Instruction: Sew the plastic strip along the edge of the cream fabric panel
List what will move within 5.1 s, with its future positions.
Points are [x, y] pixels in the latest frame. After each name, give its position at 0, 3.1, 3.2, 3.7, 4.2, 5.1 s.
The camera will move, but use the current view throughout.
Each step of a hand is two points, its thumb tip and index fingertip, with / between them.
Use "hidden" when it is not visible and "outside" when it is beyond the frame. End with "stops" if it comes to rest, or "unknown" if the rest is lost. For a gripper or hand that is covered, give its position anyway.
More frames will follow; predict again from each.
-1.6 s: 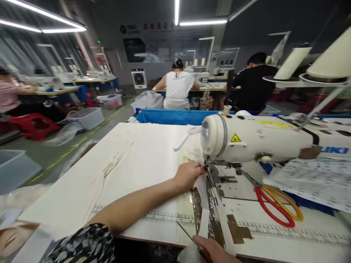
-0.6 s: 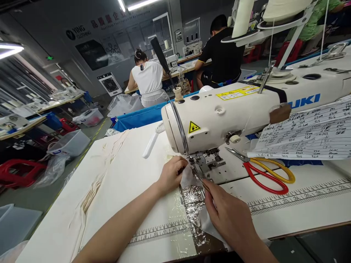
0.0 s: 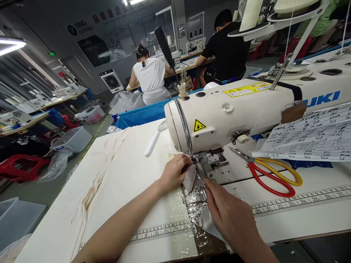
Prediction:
wooden-handled awl: [201, 178] [229, 209] [229, 206] [222, 191] [215, 186] [192, 214]
sheer cream fabric panel: [197, 191] [212, 228] [212, 226] [208, 215] [204, 212] [189, 222]
left hand: [192, 166]/[191, 167] [189, 173]/[196, 170] [189, 173]/[196, 170] [186, 173]/[195, 167] [188, 176]/[195, 170] [192, 166]/[192, 168]
right hand: [210, 190]/[204, 180] [220, 222]/[215, 211] [219, 216]/[215, 206] [212, 200]/[210, 195] [211, 193]/[207, 190] [199, 222]/[186, 208]

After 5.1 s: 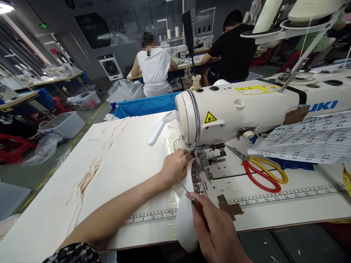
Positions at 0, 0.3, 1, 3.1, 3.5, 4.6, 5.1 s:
wooden-handled awl: [192, 199] [207, 181] [203, 173] hidden [212, 209] [204, 191] [198, 180]
sheer cream fabric panel: [186, 208] [195, 190] [195, 186] [200, 207] [199, 201] [198, 190] [192, 183]
left hand: [191, 159]/[190, 161] [188, 157]/[188, 161] [190, 159]/[190, 161] [193, 179]/[198, 166] [192, 177]/[197, 164] [193, 181]/[198, 167] [189, 170]/[193, 161]
right hand: [197, 207]/[187, 194] [212, 188]/[207, 177] [210, 179]/[204, 172] unknown

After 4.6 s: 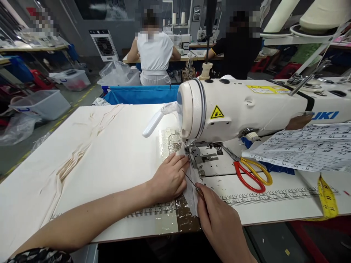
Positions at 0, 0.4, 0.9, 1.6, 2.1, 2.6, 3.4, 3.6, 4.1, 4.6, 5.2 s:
wooden-handled awl: [196, 188] [191, 177] [193, 186] [221, 193] [222, 195] [214, 195] [191, 187] [189, 184] [190, 181] [215, 184] [216, 188]
sheer cream fabric panel: [189, 186] [185, 179] [184, 170] [177, 153] [177, 148] [176, 144] [176, 142] [175, 141] [175, 135] [173, 139] [173, 137]
left hand: [186, 177]/[191, 163] [181, 166]/[187, 157] [189, 180]/[189, 168] [189, 180]/[189, 166] [189, 181]/[190, 167] [189, 176]/[189, 161] [187, 173]/[186, 163] [185, 172]/[186, 160] [178, 159]/[183, 154] [170, 170]/[175, 163] [121, 203]/[133, 191]
right hand: [205, 195]/[195, 186] [198, 185]/[192, 179] [198, 191]/[191, 187] [217, 199]/[212, 191] [217, 198]/[215, 189] [209, 200]/[206, 190] [188, 182]/[185, 173] [188, 180]/[187, 170] [194, 193]/[190, 181] [214, 197]/[214, 176] [215, 204]/[213, 179]

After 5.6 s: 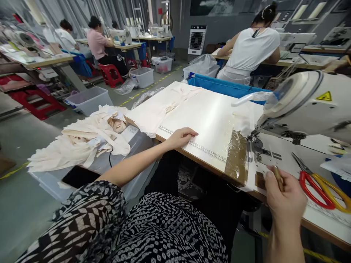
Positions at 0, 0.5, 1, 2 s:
wooden-handled awl: [276, 169] [218, 189] [221, 206] [204, 181]
long whitish plastic strip: [251, 178] [251, 178] [206, 209] [192, 183]
left hand: [191, 137]/[198, 137] [192, 179]/[198, 179] [201, 216]/[205, 214] [191, 190]/[192, 167]
right hand: [273, 174]/[271, 170] [218, 192]/[214, 186] [212, 204]/[208, 201] [196, 181]/[191, 169]

